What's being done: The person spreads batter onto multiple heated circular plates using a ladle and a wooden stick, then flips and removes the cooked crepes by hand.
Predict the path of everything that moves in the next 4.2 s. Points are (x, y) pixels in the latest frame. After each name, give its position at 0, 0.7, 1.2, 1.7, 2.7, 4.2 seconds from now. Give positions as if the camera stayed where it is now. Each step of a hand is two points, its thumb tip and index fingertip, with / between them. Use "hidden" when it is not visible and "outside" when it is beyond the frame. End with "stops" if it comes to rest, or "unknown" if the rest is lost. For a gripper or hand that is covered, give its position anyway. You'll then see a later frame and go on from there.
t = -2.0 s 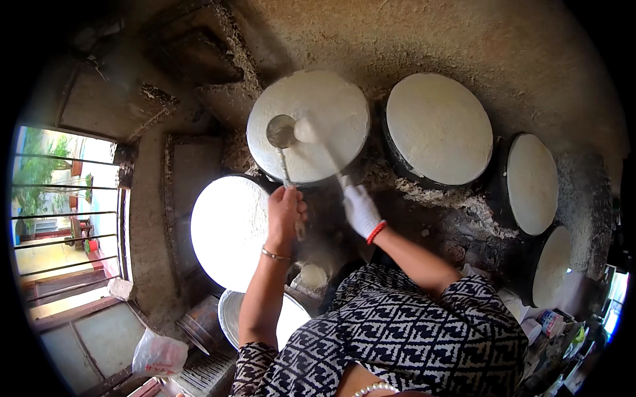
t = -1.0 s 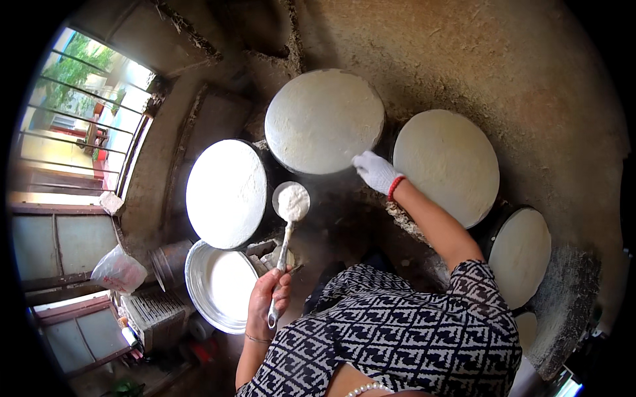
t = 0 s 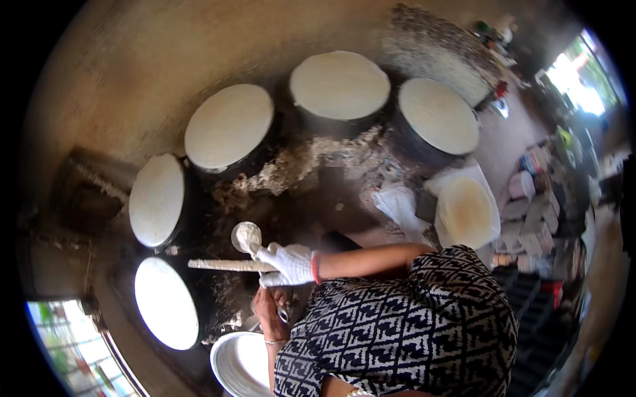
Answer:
metal ladle: (258, 260) (264, 190) (267, 205) (257, 212) (302, 202) (294, 210)
wooden spreading stick: (237, 265) (257, 219) (270, 235) (257, 243) (288, 231) (286, 242)
thin round crepe: (340, 85) (340, 85) (322, 82) (331, 60) (460, 198) (449, 199)
left hand: (262, 279)/(273, 281) (267, 220)/(273, 213) (276, 237)/(282, 234) (265, 245)/(270, 237) (289, 234)/(298, 230) (288, 245)/(295, 237)
right hand: (265, 281)/(255, 246) (374, 156)/(381, 136) (357, 81)/(370, 68) (371, 73)/(374, 65) (433, 215)/(433, 209) (485, 128)/(488, 122)

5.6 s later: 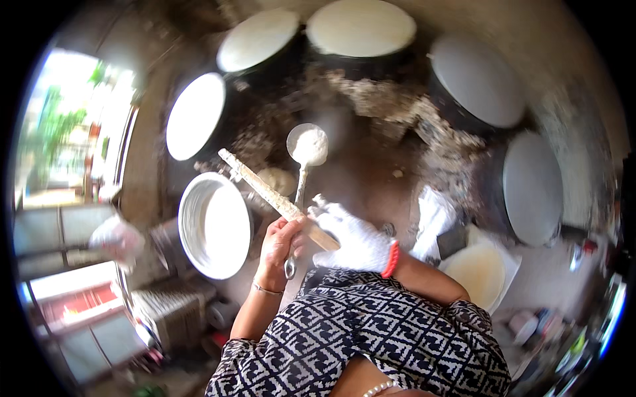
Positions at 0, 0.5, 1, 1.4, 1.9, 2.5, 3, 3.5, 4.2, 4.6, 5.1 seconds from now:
metal ladle: (301, 186) (210, 228) (231, 251) (198, 246) (220, 253) (117, 249) (165, 258) (195, 191) (502, 54) (504, 64) outside
wooden spreading stick: (278, 201) (224, 199) (241, 231) (227, 223) (234, 227) (148, 218) (198, 206) (257, 102) (528, 130) (513, 109) (514, 112)
left hand: (299, 218)/(306, 217) (220, 244)/(220, 246) (234, 249)/(237, 251) (203, 264)/(205, 269) (221, 256)/(224, 254) (126, 267)/(130, 259) (175, 265)/(178, 266) (187, 212)/(192, 210) (480, 44)/(487, 58) (495, 70)/(487, 69) outside
right hand: (318, 243)/(317, 215) (255, 216)/(252, 213) (249, 236)/(247, 231) (240, 230)/(233, 223) (243, 230)/(244, 229) (167, 223)/(163, 224) (235, 222)/(232, 223) (292, 159)/(291, 147) (493, 165)/(496, 163) (494, 136)/(505, 129) (474, 128)/(492, 126)

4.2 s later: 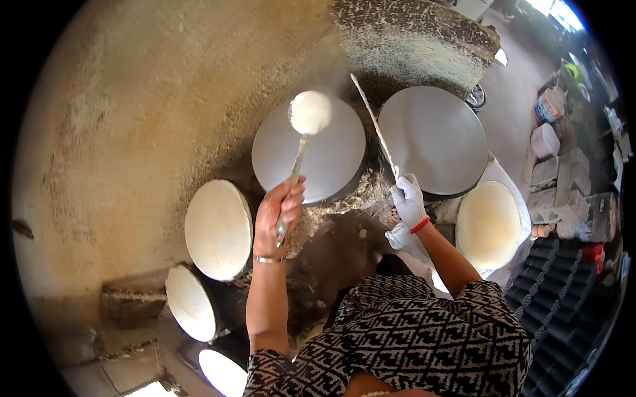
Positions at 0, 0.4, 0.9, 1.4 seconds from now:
metal ladle: (299, 159) (308, 130) (214, 79) (248, 167)
wooden spreading stick: (377, 129) (353, 141) (356, 139) (322, 142)
left hand: (286, 182)/(300, 181) (312, 144)/(309, 154) (225, 103)/(228, 106) (241, 190)/(250, 191)
right hand: (396, 186)/(396, 183) (371, 176)/(368, 161) (359, 194)/(362, 174) (322, 176)/(327, 158)

